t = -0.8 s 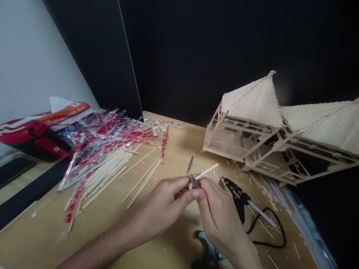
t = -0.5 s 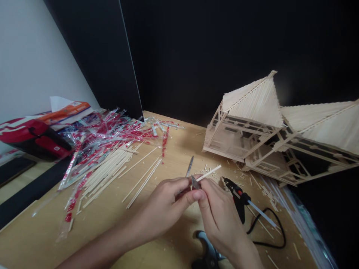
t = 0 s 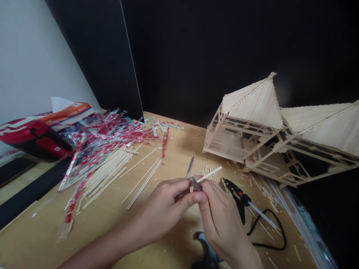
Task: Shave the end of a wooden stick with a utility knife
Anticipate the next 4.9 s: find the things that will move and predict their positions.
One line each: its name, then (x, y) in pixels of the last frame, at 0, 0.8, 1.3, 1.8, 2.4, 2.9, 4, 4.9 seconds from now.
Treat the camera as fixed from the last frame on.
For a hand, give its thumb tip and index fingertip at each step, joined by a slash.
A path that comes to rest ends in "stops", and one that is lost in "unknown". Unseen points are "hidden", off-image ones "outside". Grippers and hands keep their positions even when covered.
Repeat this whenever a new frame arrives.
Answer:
red and black utility knife: (197, 187) (194, 182) (196, 181) (195, 183) (194, 181) (195, 177) (210, 217) (217, 221)
single wooden stick: (206, 176) (202, 173) (202, 172) (203, 173) (202, 172) (200, 170) (200, 175) hidden
small bunch of wooden sticks: (144, 183) (144, 183) (144, 183) (144, 183) (144, 183) (144, 183) (144, 183) (149, 173)
left hand: (201, 194)/(198, 203) (199, 189)/(205, 192) (200, 188)/(208, 181) (200, 191)/(203, 198) (196, 188)/(204, 192) (196, 185)/(204, 180) (190, 179)/(193, 191) (151, 177)/(147, 177)
right hand: (200, 194)/(193, 197) (197, 189)/(194, 191) (197, 188)/(193, 191) (198, 191)/(193, 194) (197, 188)/(193, 194) (197, 183)/(193, 185) (200, 185)/(194, 202) (208, 188)/(199, 198)

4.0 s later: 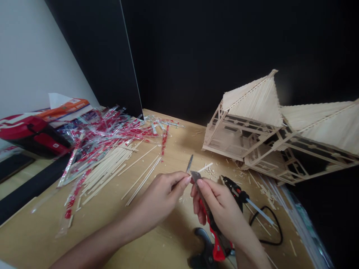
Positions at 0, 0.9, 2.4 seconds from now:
red and black utility knife: (209, 213) (216, 217) (206, 184)
small bunch of wooden sticks: (143, 180) (148, 170) (134, 158)
left hand: (190, 176)/(192, 188) (150, 174)/(147, 174) (134, 165)/(136, 167)
right hand: (199, 181)/(193, 198) (207, 185)/(198, 195) (201, 180)/(205, 184)

